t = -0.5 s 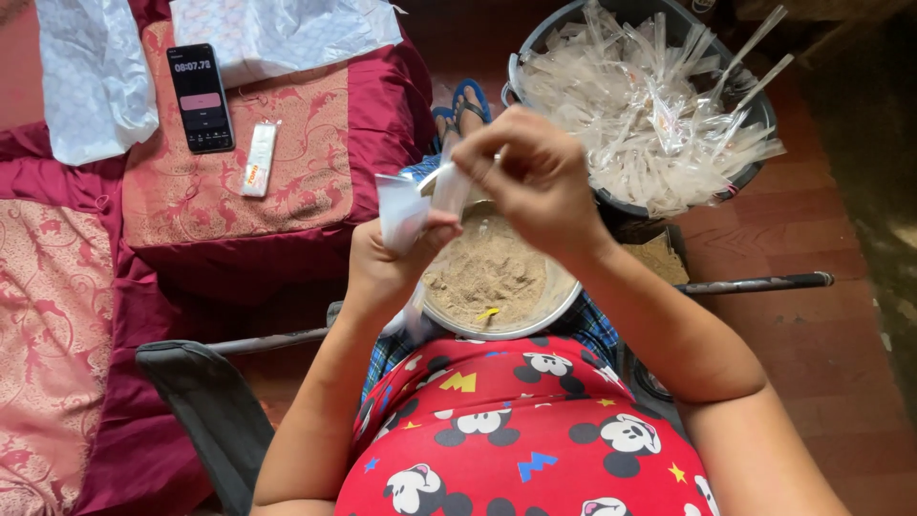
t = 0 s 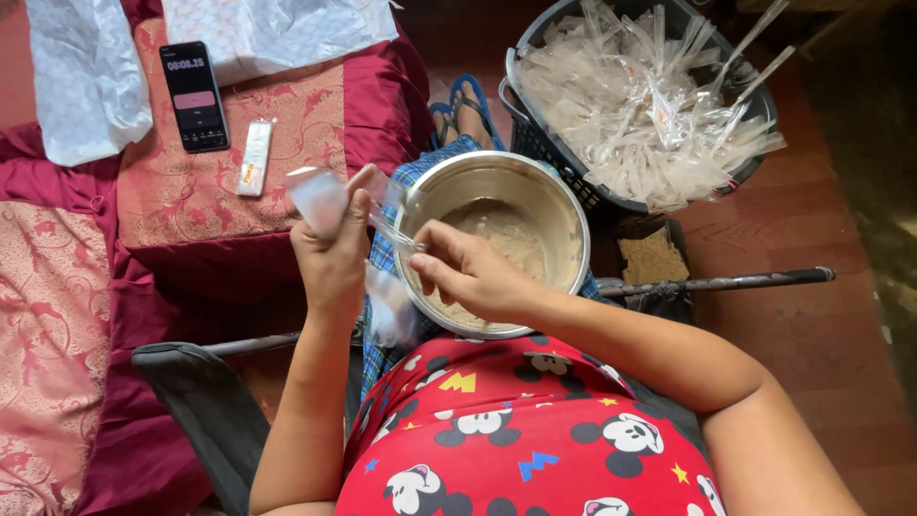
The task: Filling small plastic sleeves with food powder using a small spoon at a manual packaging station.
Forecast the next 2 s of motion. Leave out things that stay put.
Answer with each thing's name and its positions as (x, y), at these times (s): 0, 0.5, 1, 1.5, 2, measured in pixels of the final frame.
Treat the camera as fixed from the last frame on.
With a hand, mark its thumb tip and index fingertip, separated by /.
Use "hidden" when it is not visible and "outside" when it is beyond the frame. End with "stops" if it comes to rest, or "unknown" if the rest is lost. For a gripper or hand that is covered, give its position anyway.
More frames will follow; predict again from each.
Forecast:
bundle of empty plastic sleeves: (321, 205) (381, 233) (389, 218) (410, 240) (443, 237)
clear plastic sleeve with powder: (390, 222) (433, 243) (434, 239) (536, 143) hidden
left hand: (369, 192)/(375, 186) (445, 251)/(434, 246) (426, 222)/(419, 205) (450, 254)/(440, 208) (466, 258)/(447, 185)
right hand: (417, 261)/(414, 263) (430, 229)/(422, 222) (431, 215)/(428, 198) (632, 31)/(636, 36) (463, 197)/(456, 207)

